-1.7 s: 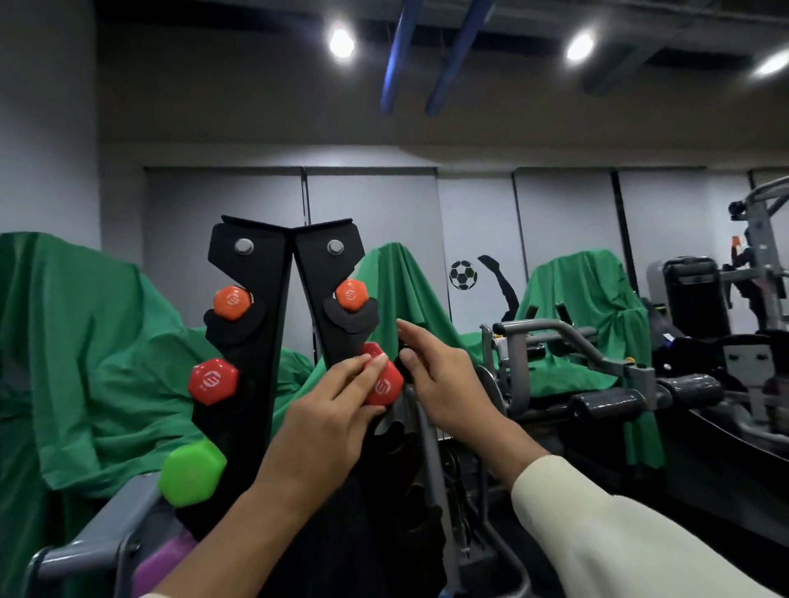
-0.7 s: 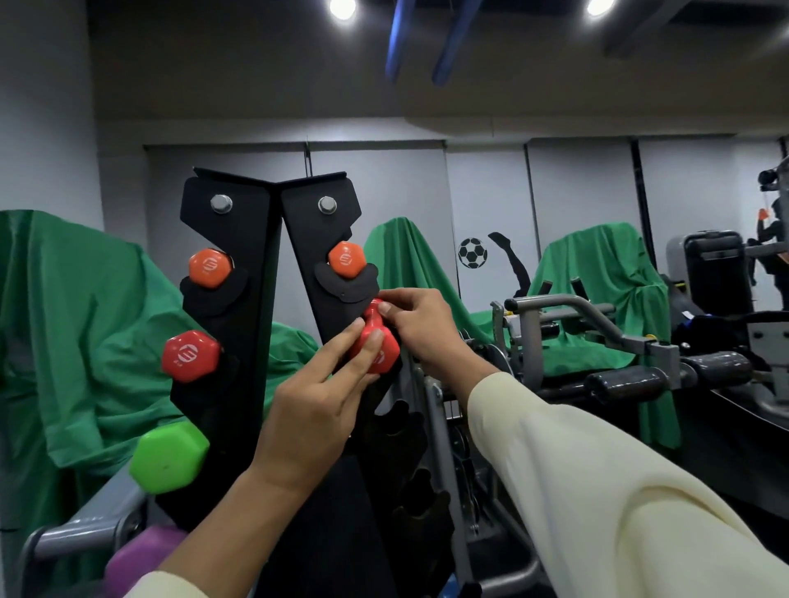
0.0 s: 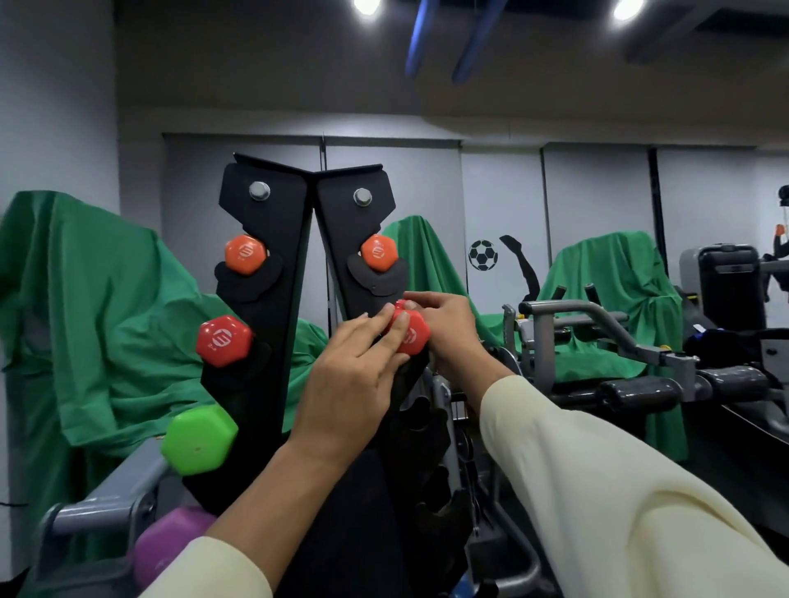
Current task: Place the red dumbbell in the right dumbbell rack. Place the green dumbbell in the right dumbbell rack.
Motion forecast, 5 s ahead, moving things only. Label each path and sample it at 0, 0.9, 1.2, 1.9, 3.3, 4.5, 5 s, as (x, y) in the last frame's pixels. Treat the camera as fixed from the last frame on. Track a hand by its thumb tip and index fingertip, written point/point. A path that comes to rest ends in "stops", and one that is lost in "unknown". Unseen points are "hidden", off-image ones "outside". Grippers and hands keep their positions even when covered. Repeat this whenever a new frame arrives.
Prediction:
red dumbbell: (411, 328) (405, 332) (399, 333) (396, 334) (395, 335) hidden hidden
left hand: (396, 354)/(395, 311) (330, 344)/(333, 338) (332, 309)/(395, 319) (370, 304)/(382, 321) (383, 402)/(349, 348) outside outside
right hand: (397, 304)/(397, 300) (435, 318)/(426, 314) (377, 343)/(396, 300) (379, 338)/(393, 308) (408, 360)/(397, 302) outside outside

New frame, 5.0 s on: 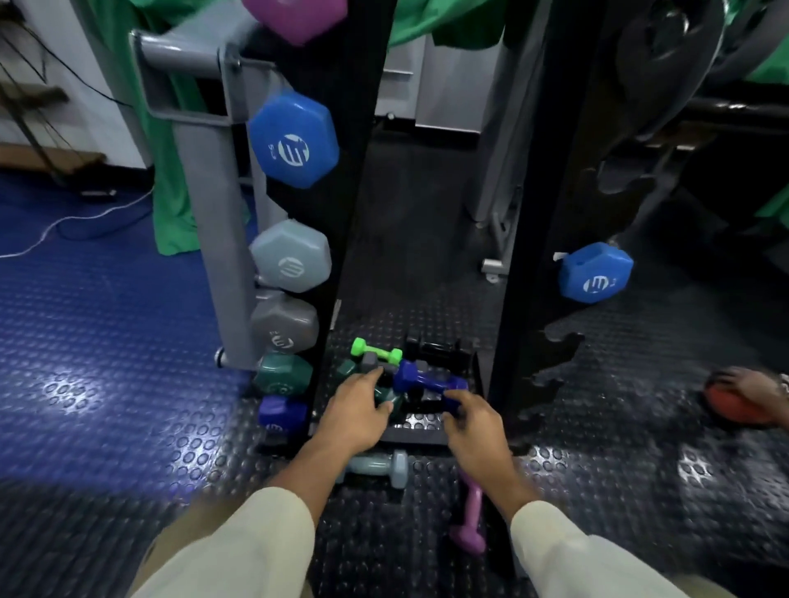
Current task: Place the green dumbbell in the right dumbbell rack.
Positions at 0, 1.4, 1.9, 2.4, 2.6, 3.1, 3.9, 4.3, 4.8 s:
bright green dumbbell: (376, 351) (382, 343) (376, 345) (376, 345) (379, 341) (388, 319) (420, 461) (437, 465) (465, 473)
left hand: (389, 399)/(380, 361) (380, 361)/(376, 355) (368, 374)/(369, 349) (367, 376)/(370, 350) (370, 378)/(371, 352) (377, 391)/(372, 382) (403, 454)/(404, 456) (420, 466)/(412, 455) (431, 471)/(422, 452)
right hand: (444, 416)/(442, 393) (388, 356)/(394, 353) (386, 358)/(389, 354) (390, 355)/(391, 353) (389, 351)/(392, 342) (394, 331)/(402, 328) (432, 471)/(438, 454) (464, 471)/(463, 444) (487, 456)/(488, 436)

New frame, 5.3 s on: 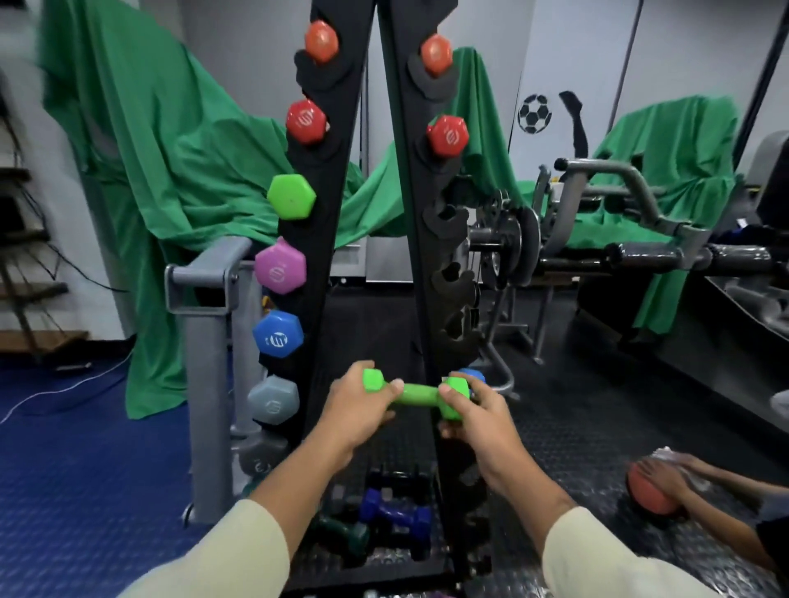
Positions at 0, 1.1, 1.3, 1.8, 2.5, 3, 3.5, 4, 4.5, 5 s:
bright green dumbbell: (418, 393) (488, 200) (493, 199) (488, 198) (480, 213) (458, 206) (458, 209) (460, 206) (457, 203) (451, 207)
left hand: (397, 380)/(377, 362) (419, 197)/(422, 188) (428, 212)/(406, 193) (472, 249)/(495, 177) (476, 249)/(492, 195) (453, 232)/(458, 188) (457, 227)/(455, 186) (455, 221)/(455, 187) (419, 204)/(401, 178) (425, 195)/(429, 201)
right hand: (440, 387)/(443, 376) (515, 210)/(510, 195) (505, 212)/(511, 192) (477, 213)/(491, 189) (481, 179)/(472, 177) (465, 168)/(457, 168) (445, 194)/(437, 202) (451, 202)/(445, 198) (488, 183)/(483, 168) (435, 205)/(454, 181)

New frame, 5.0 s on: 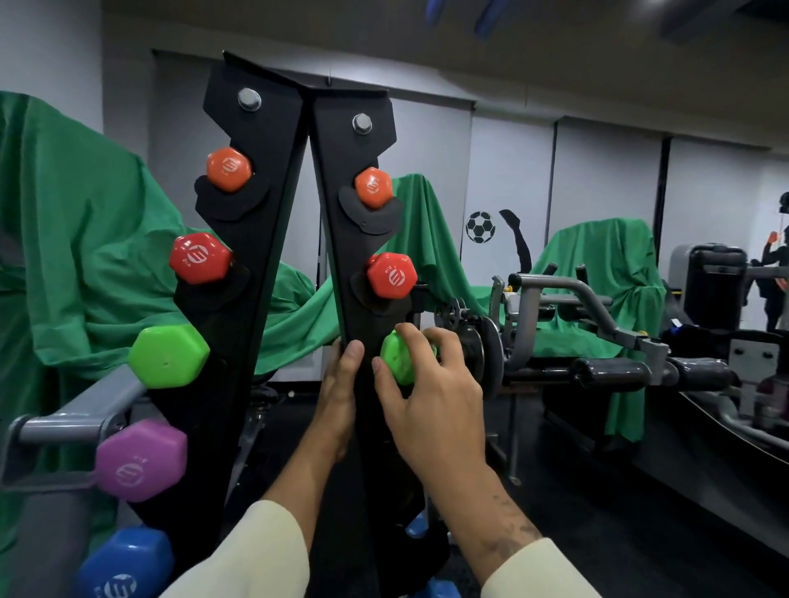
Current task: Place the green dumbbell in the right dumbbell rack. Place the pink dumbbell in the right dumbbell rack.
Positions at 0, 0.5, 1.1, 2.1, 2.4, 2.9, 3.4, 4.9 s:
left hand: (366, 340)/(376, 339) (361, 339)/(374, 337) (376, 407)/(343, 349) (301, 547)/(316, 473) outside outside outside outside
right hand: (378, 360)/(402, 325) (382, 365)/(403, 323) (394, 378)/(393, 326) (369, 500)/(374, 433) outside outside outside outside

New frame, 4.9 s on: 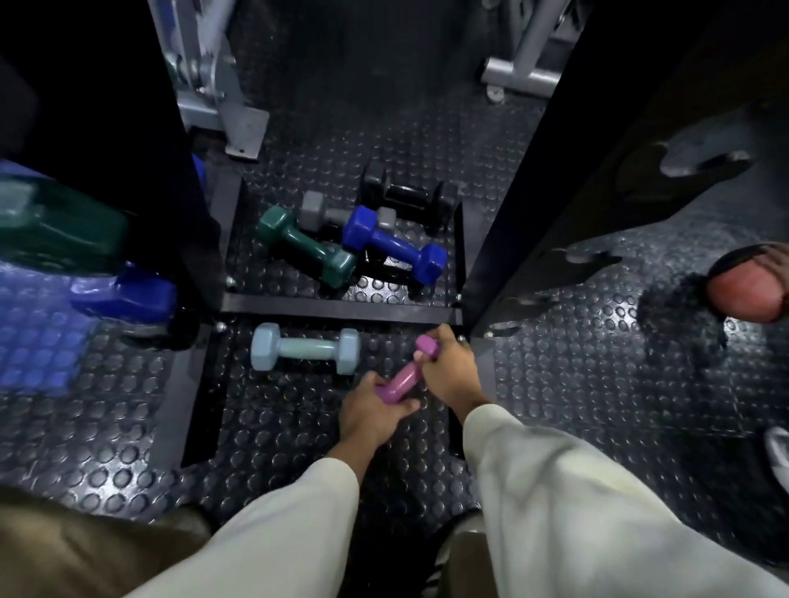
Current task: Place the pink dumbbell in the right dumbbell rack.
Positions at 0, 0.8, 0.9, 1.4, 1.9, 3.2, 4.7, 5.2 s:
pink dumbbell: (407, 375) (437, 238) (482, 168) hidden hidden hidden hidden hidden
left hand: (421, 400)/(393, 390) (358, 285)/(363, 180) (368, 233)/(357, 62) unknown
right hand: (423, 357)/(427, 347) (503, 223)/(535, 173) (583, 153)/(621, 86) unknown

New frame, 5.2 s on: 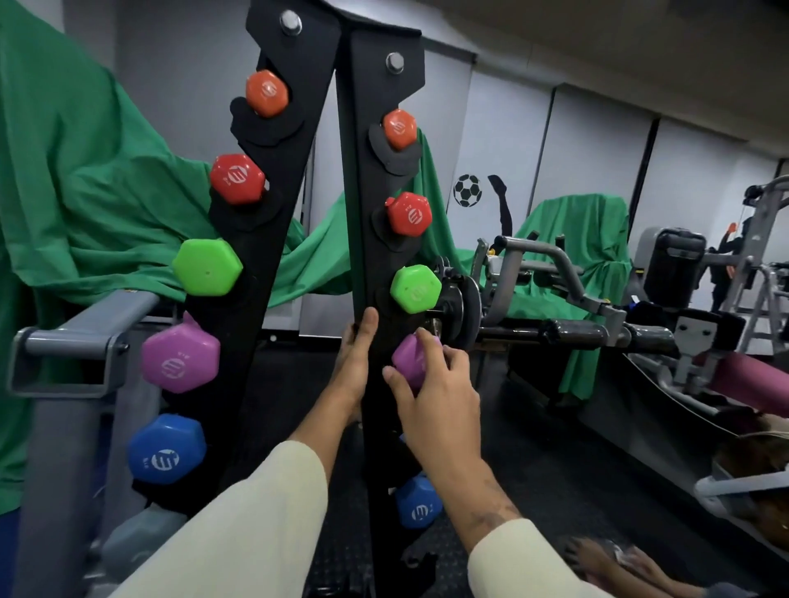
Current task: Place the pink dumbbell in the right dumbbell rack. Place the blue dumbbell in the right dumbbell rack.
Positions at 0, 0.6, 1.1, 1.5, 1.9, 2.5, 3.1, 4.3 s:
left hand: (371, 308)/(379, 317) (380, 310)/(394, 325) (377, 320)/(383, 334) (372, 479)/(354, 457) (364, 482)/(357, 465) (368, 434)/(377, 434) (387, 490)/(373, 468) (447, 527)/(450, 483)
right hand: (393, 365)/(426, 324) (395, 371)/(424, 331) (401, 380)/(426, 332) (419, 399)/(435, 340) (427, 501)/(450, 461) (401, 490)/(434, 469) (443, 473)/(439, 472) (413, 432)/(407, 413)

